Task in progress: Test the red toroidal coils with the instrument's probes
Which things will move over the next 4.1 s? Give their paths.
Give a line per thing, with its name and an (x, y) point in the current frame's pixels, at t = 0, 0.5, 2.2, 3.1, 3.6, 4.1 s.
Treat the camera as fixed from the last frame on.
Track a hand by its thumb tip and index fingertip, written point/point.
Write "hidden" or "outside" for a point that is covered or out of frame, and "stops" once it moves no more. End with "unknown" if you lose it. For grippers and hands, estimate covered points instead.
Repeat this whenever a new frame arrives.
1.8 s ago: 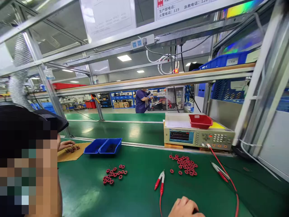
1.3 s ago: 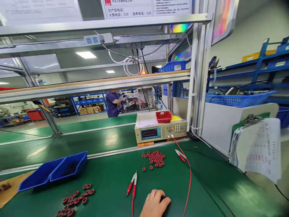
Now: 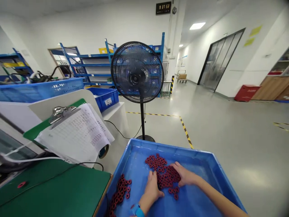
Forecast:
bunch of red toroidal coils: (168, 177) (171, 201) (104, 203) hidden hidden hidden
left hand: (164, 199)/(156, 172) outside/(162, 185) outside/(96, 196) unknown
right hand: (181, 188)/(170, 168) (179, 211)/(169, 187) (100, 209)/(92, 193) unknown

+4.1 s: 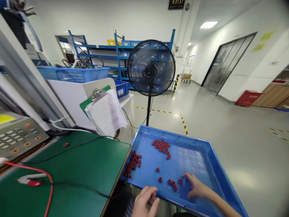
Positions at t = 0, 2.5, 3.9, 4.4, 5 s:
small bunch of red toroidal coils: (171, 181) (121, 174) hidden hidden hidden
left hand: (155, 197)/(156, 188) (113, 187)/(118, 174) unknown

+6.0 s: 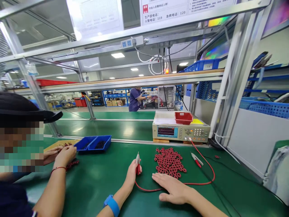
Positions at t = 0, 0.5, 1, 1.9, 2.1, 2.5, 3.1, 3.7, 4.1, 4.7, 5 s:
grey and red test clip probe: (138, 163) (139, 167) (140, 168) (140, 166) (141, 164) (150, 154) (156, 168) (153, 166) (154, 167) (156, 169) (159, 174)
grey and red test clip probe: (197, 160) (197, 160) (197, 160) (196, 160) (196, 160) (196, 160) (200, 151) (169, 168) (165, 168) stops
left hand: (138, 161)/(142, 161) (137, 160)/(142, 164) (139, 160)/(142, 166) (143, 163)/(144, 167) (147, 164)/(144, 167) (150, 159)/(148, 156) (156, 175)/(155, 171) (156, 170)/(156, 168) (159, 171)/(158, 169) (160, 170)/(158, 170) (160, 170)/(159, 171)
right hand: (161, 202)/(153, 178) (157, 175)/(155, 162) (177, 177)/(176, 172) (195, 161)/(195, 158) (195, 161)/(197, 159) (195, 161)/(197, 160) (197, 154)/(196, 152) (163, 173)/(166, 172) (160, 179)/(162, 172) stops

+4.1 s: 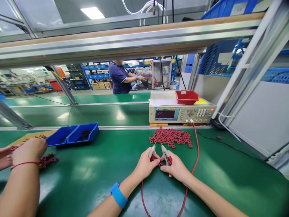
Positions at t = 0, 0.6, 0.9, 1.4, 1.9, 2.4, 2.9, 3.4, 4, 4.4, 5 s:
grey and red test clip probe: (152, 153) (155, 154) (158, 159) (150, 152) (156, 156) (155, 154) (151, 153) (158, 157) (159, 157) (158, 156) (152, 164)
grey and red test clip probe: (166, 156) (166, 155) (167, 154) (168, 154) (169, 153) (170, 153) (175, 148) (171, 151) (170, 151) (172, 150) (180, 149)
left hand: (159, 161)/(158, 158) (162, 160)/(159, 160) (162, 160)/(160, 162) (158, 160)/(156, 157) (162, 164)/(161, 162) (160, 162)/(160, 160) (162, 164)/(158, 159) (164, 168)/(161, 162) (163, 169)/(161, 161) (162, 167)/(161, 161) (154, 164)/(155, 169)
right hand: (161, 169)/(163, 160) (163, 168)/(163, 160) (163, 167)/(163, 159) (162, 167)/(165, 158) (162, 163)/(165, 156) (163, 163)/(165, 156) (166, 156)/(169, 150) (162, 159)/(166, 153) (162, 161)/(165, 154) (163, 157)/(167, 152) (178, 149)/(180, 157)

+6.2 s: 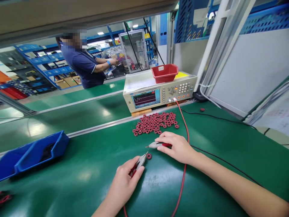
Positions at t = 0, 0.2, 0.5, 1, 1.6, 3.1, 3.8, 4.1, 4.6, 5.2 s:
grey and red test clip probe: (159, 145) (159, 146) (159, 146) (159, 147) (162, 147) (164, 151) stops
right hand: (159, 147)/(154, 142) (159, 148)/(154, 144) (159, 148)/(154, 144) (159, 148)/(154, 145) (161, 149)/(156, 146) (164, 152)/(160, 153) stops

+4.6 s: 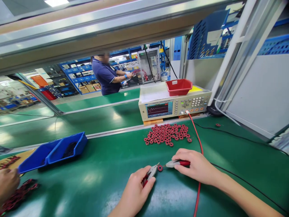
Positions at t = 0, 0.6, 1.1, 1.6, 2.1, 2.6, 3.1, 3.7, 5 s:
grey and red test clip probe: (150, 174) (151, 173) (150, 173) (150, 173) (130, 178) (150, 170) (151, 170) (147, 168) (149, 181)
grey and red test clip probe: (177, 163) (176, 164) (177, 170) (172, 168) (186, 149) (176, 154) (173, 159) (175, 162) (177, 162)
red toroidal coil: (160, 168) (160, 168) (160, 167) (160, 167) (86, 164) stops
red toroidal coil: hidden hidden hidden hidden hidden (166, 154) (163, 161) (163, 164) (159, 170)
left hand: (154, 178)/(156, 172) (154, 177)/(155, 171) (154, 177)/(155, 170) (155, 177)/(156, 171) (132, 184)/(130, 174) (153, 172)/(154, 166) (154, 173)/(155, 166) (149, 171)/(149, 164) (151, 185)/(152, 176)
right hand: (177, 165)/(173, 165) (177, 165)/(172, 165) (177, 172)/(172, 169) (173, 170)/(169, 169) (186, 149)/(189, 153) (177, 156)/(176, 154) (173, 161)/(172, 159) (176, 164)/(175, 163) (177, 164)/(175, 162)

